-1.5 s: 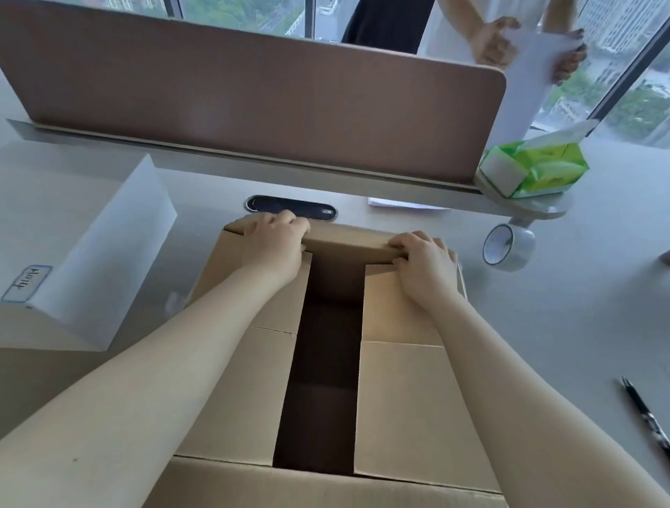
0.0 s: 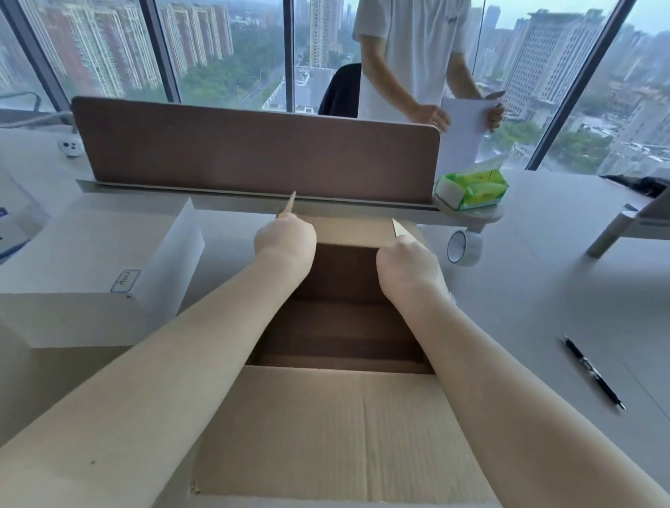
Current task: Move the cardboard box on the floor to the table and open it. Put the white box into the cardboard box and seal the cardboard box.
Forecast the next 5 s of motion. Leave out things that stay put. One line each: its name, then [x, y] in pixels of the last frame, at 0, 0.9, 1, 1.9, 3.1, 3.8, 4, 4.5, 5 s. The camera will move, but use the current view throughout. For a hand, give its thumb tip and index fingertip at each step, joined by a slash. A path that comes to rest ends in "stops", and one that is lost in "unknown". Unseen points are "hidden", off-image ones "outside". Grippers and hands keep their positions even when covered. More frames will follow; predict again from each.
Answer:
brown cardboard box: [343, 335] [352, 333] [349, 332] [370, 396] stops
white box with label: [99, 270] [99, 270] [99, 270] [99, 270] [120, 272] [125, 269] [123, 268] [109, 267] [84, 240]
left hand: [275, 247]/[282, 226] [252, 290]/[246, 254] [255, 284]/[250, 254] [262, 270]/[241, 259] [108, 297]/[85, 274] outside outside/[2, 301] outside outside
right hand: [399, 261]/[393, 253] [448, 301]/[458, 288] [448, 301]/[455, 287] [380, 261]/[383, 252] [180, 243]/[190, 242] [171, 241]/[188, 245] [172, 240]/[184, 247] [163, 234]/[164, 243] [149, 203]/[154, 221]

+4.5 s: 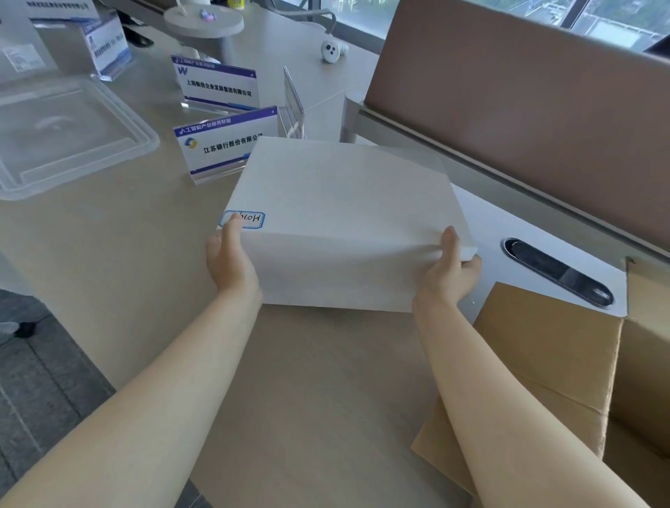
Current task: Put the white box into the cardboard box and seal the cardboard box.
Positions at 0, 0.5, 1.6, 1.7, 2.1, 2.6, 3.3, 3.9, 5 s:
brown cardboard box: [597, 403] [597, 403] [597, 403] [597, 403] [597, 403] [597, 403] [597, 403] outside outside
white box with label: [345, 222] [355, 197] outside outside outside outside outside outside outside
left hand: [243, 215]/[245, 219] [201, 185]/[209, 200] outside outside outside outside [610, 494]/outside [550, 499]/[469, 438] outside
right hand: [446, 231]/[445, 247] [497, 204]/[497, 240] unknown

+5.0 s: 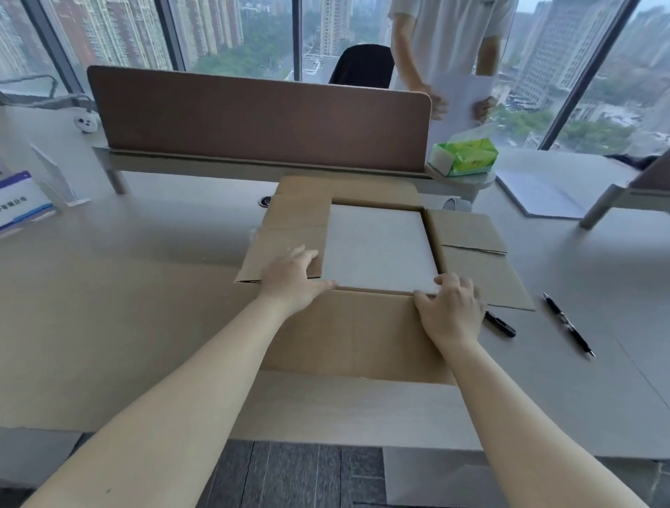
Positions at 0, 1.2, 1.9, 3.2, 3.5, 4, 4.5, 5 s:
brown cardboard box: [366, 288] [346, 277] [352, 291] [347, 265] [356, 258] [355, 265] [357, 261] [350, 283]
left hand: [335, 275]/[315, 244] [353, 321]/[343, 267] [337, 346]/[314, 331] [332, 242]/[329, 248] [346, 199]/[346, 190] [359, 186]/[349, 161] [357, 154]/[349, 123] [363, 216]/[359, 216]
right hand: [423, 289]/[437, 278] [427, 298]/[423, 288] [467, 334]/[469, 337] [408, 245]/[407, 256] [421, 202]/[418, 209] [416, 181]/[415, 185] [429, 145]/[431, 160] [425, 216]/[418, 211]

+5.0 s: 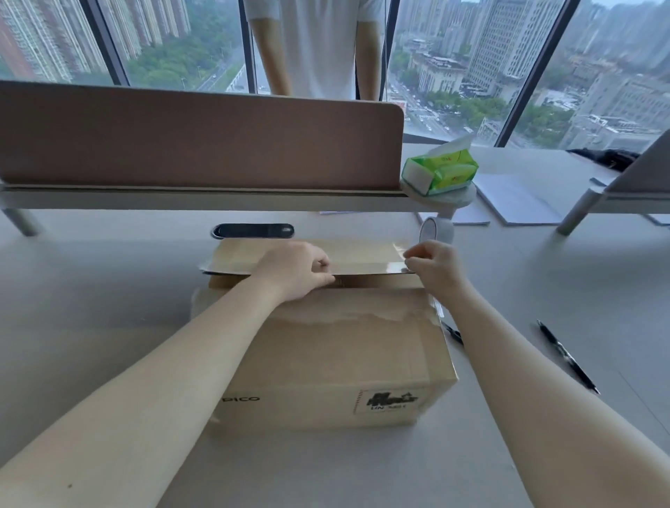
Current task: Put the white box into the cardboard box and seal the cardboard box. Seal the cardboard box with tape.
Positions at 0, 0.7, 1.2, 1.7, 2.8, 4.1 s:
roll of clear tape: [437, 231] [437, 231] [437, 231] [448, 245] [467, 238] [324, 205]
left hand: [334, 269]/[329, 265] [394, 234]/[390, 235] [435, 208]/[435, 211] [440, 207]/[439, 214] [452, 203]/[457, 204] [262, 183]/[262, 175]
right hand: [409, 260]/[400, 254] [472, 250]/[472, 260] [465, 232]/[459, 233] [450, 226]/[444, 235] [465, 219]/[468, 225] [294, 178]/[332, 178]

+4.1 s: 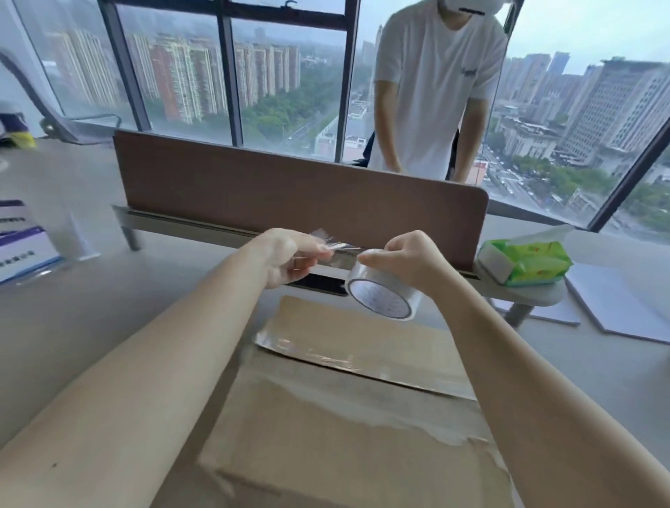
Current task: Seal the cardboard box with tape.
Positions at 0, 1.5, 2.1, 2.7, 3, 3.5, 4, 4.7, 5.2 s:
brown cardboard box: [361, 408] [361, 408] [361, 408] [372, 420] [367, 422] [365, 420] [368, 423] [375, 426] [369, 429]
roll of clear tape: [383, 290] [323, 350] [321, 358] [322, 357] [319, 356] [306, 353] [304, 356] [381, 378] [415, 397]
left hand: [325, 255]/[327, 249] [238, 314]/[216, 331] [238, 337]/[217, 357] [252, 355]/[232, 375] [257, 353]/[244, 379] [239, 361]/[244, 364] [244, 337]/[246, 346] [277, 337]/[270, 358] [288, 344]/[285, 323]
right hand: [358, 256]/[397, 266] [286, 309]/[319, 316] [280, 324]/[299, 329] [272, 322]/[297, 329] [282, 308]/[300, 320] [297, 304]/[309, 326] [292, 315]/[305, 343] [374, 342]/[385, 377] [396, 351]/[431, 379]

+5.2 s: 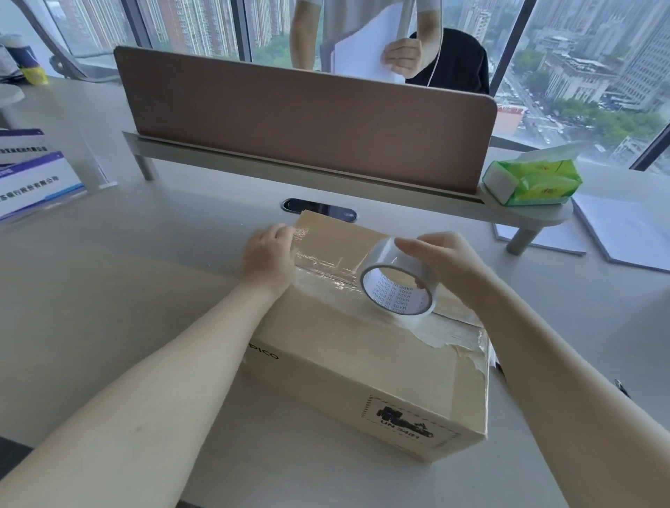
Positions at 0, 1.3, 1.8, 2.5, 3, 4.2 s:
brown cardboard box: [366, 333] [336, 308] [339, 308] [337, 303] stops
roll of clear tape: [399, 281] [420, 292] [442, 299] [517, 342] [514, 365] [503, 378]
left hand: [289, 246]/[287, 230] [354, 252]/[350, 228] [359, 256]/[356, 227] [375, 260]/[374, 234] [376, 262]/[372, 235] [379, 266]/[372, 234]
right hand: [383, 239]/[413, 262] [413, 250]/[432, 273] [453, 265]/[447, 282] [475, 287]/[529, 303] [468, 314]/[531, 321] [460, 322]/[512, 344]

